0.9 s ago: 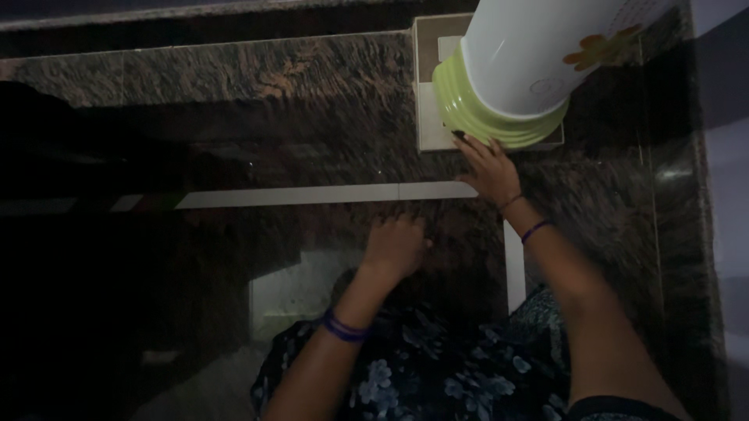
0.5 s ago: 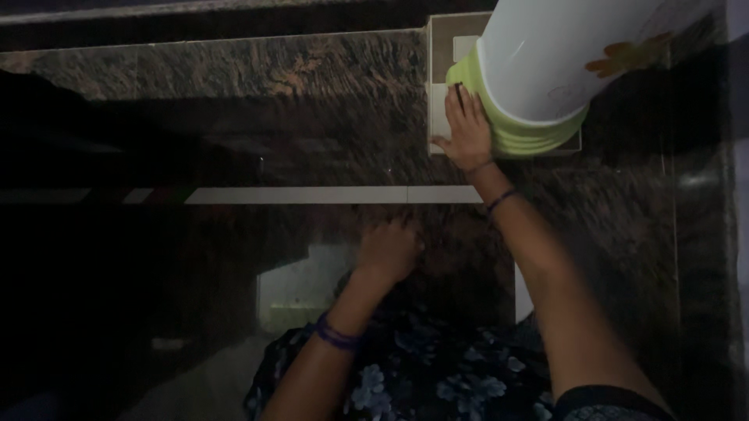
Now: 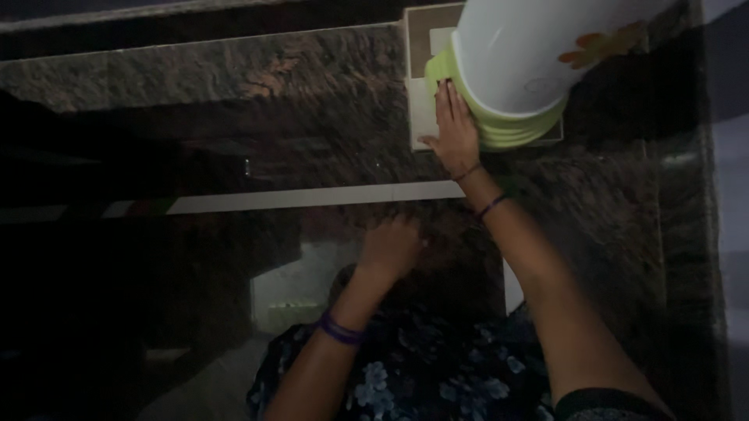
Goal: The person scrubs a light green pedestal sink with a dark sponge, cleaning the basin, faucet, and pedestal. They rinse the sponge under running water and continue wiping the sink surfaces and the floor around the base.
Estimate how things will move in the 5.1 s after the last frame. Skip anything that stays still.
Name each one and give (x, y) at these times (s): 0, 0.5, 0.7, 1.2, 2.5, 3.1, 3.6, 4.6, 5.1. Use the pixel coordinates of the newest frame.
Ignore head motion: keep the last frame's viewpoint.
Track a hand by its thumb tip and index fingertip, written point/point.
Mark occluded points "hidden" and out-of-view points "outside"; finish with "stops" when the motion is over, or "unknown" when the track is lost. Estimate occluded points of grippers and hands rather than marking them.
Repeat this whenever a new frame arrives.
small dark sponge: (444, 83) (485, 127) (494, 124) (560, 102) hidden (510, 130) (486, 124) (436, 112) (458, 147)
left hand: (424, 245)/(411, 226) (457, 247)/(447, 227) (456, 247)/(445, 227) (454, 240)/(447, 217) (472, 245)/(466, 226) (438, 243)/(429, 224) (427, 253)/(418, 232) (416, 254)/(405, 237) (415, 254)/(404, 238)
right hand: (421, 139)/(439, 88) (466, 165)/(485, 127) (471, 152)/(496, 123) (537, 111)/(567, 98) (532, 118)/(555, 101) (474, 123)/(516, 126) (542, 106)/(558, 92) (417, 155)/(430, 118) (449, 174)/(456, 148)

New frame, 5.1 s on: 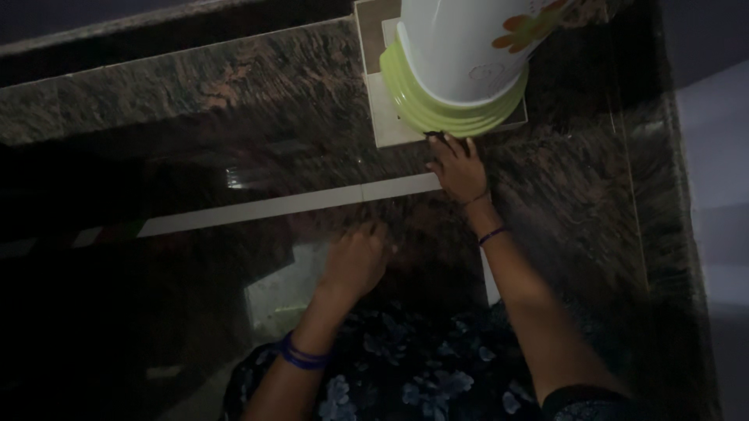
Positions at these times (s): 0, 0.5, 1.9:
small dark sponge: (435, 137) (469, 129) hidden
left hand: (391, 250)/(380, 234) (382, 256)/(376, 234) (404, 254)/(395, 206)
right hand: (428, 165)/(433, 138) (437, 134)/(477, 131) (566, 47)/(544, 29)

